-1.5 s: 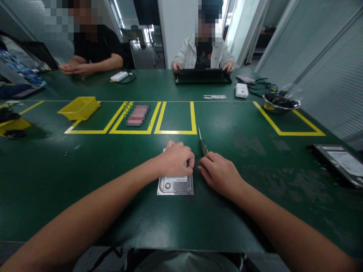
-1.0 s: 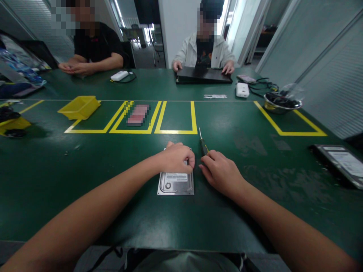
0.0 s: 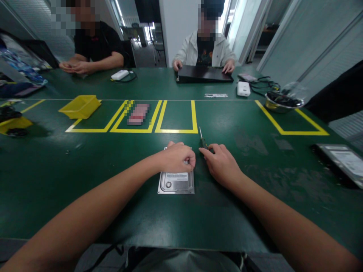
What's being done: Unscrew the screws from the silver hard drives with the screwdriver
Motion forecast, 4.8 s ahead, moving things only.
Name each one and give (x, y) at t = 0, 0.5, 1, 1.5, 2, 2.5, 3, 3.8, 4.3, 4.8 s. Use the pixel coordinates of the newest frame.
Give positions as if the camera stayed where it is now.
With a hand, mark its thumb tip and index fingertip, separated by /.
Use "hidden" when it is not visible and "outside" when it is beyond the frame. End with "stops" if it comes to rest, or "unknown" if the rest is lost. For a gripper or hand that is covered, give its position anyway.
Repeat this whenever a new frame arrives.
black and yellow screwdriver: (204, 144) (204, 144) (204, 143) (203, 144) (213, 139) (216, 148) (211, 151) (201, 152) (186, 154) (185, 154)
left hand: (191, 167)/(191, 170) (191, 164)/(190, 167) (189, 165)/(190, 165) (192, 183)/(191, 169) (190, 194)/(190, 169) stops
right hand: (208, 156)/(200, 149) (207, 156)/(201, 150) (207, 157)/(202, 150) (209, 155)/(201, 149) (214, 144)/(215, 135) (228, 143)/(223, 137) (222, 146)/(217, 140) (209, 156)/(210, 136) (203, 154)/(188, 145) (197, 149)/(189, 155)

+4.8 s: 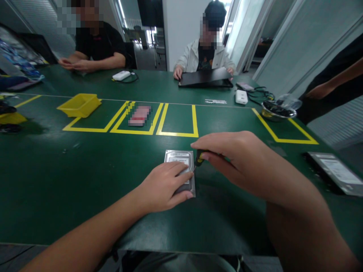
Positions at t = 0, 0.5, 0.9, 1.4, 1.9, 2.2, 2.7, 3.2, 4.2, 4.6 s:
left hand: (192, 195)/(194, 175) (190, 191)/(193, 173) (190, 191)/(193, 172) (190, 191)/(193, 174) (190, 191)/(192, 174) (187, 186)/(192, 173) stops
right hand: (205, 154)/(197, 159) (204, 153)/(196, 159) (204, 150)/(198, 155) (203, 154)/(197, 156) (201, 151)/(199, 148) (203, 151)/(198, 153) (204, 148)/(199, 151) (202, 151)/(200, 154) stops

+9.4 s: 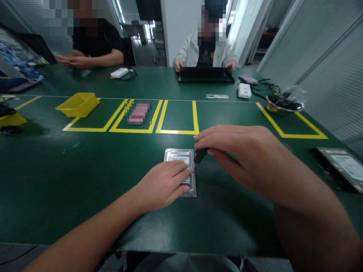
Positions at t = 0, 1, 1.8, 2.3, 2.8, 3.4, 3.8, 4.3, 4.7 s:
right hand: (213, 150)/(199, 155) (203, 151)/(205, 146) (211, 149)/(195, 151) (212, 150)/(202, 155) (216, 149)/(200, 156) (220, 149)/(196, 152) (212, 152)/(199, 152) (198, 153)/(208, 147) (192, 151)/(205, 147)

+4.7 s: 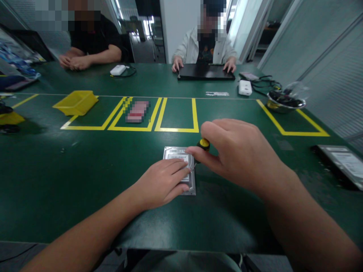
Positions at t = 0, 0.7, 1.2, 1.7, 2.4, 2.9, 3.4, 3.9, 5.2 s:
right hand: (190, 149)/(204, 144) (210, 150)/(189, 152) (203, 152)/(200, 148) (194, 149)/(203, 141) (206, 149)/(195, 149) (213, 149)/(193, 148) (212, 147)/(196, 143) (214, 144)/(195, 142) (209, 150)/(192, 150)

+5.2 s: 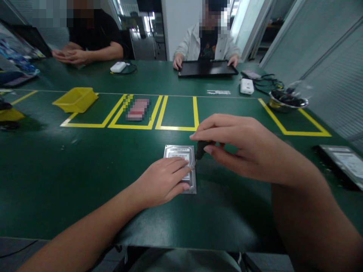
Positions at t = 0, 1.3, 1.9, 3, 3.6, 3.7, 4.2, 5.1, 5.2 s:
black and yellow screwdriver: (200, 152) (199, 153) (199, 153) (223, 133) (209, 131) (209, 139) (214, 143) (222, 150) (222, 150)
left hand: (189, 186)/(193, 169) (189, 187)/(193, 170) (189, 186)/(192, 170) (188, 187)/(192, 170) (188, 188)/(191, 172) (188, 189)/(191, 172) (187, 188)/(191, 173) (81, 146)/(58, 155) (78, 148)/(56, 157)
right hand: (211, 149)/(194, 149) (194, 147)/(205, 141) (200, 147)/(200, 141) (217, 138)/(221, 126) (210, 134)/(212, 127) (213, 143)/(213, 134) (206, 154)/(208, 148) (172, 207)/(170, 188) (174, 206)/(169, 187)

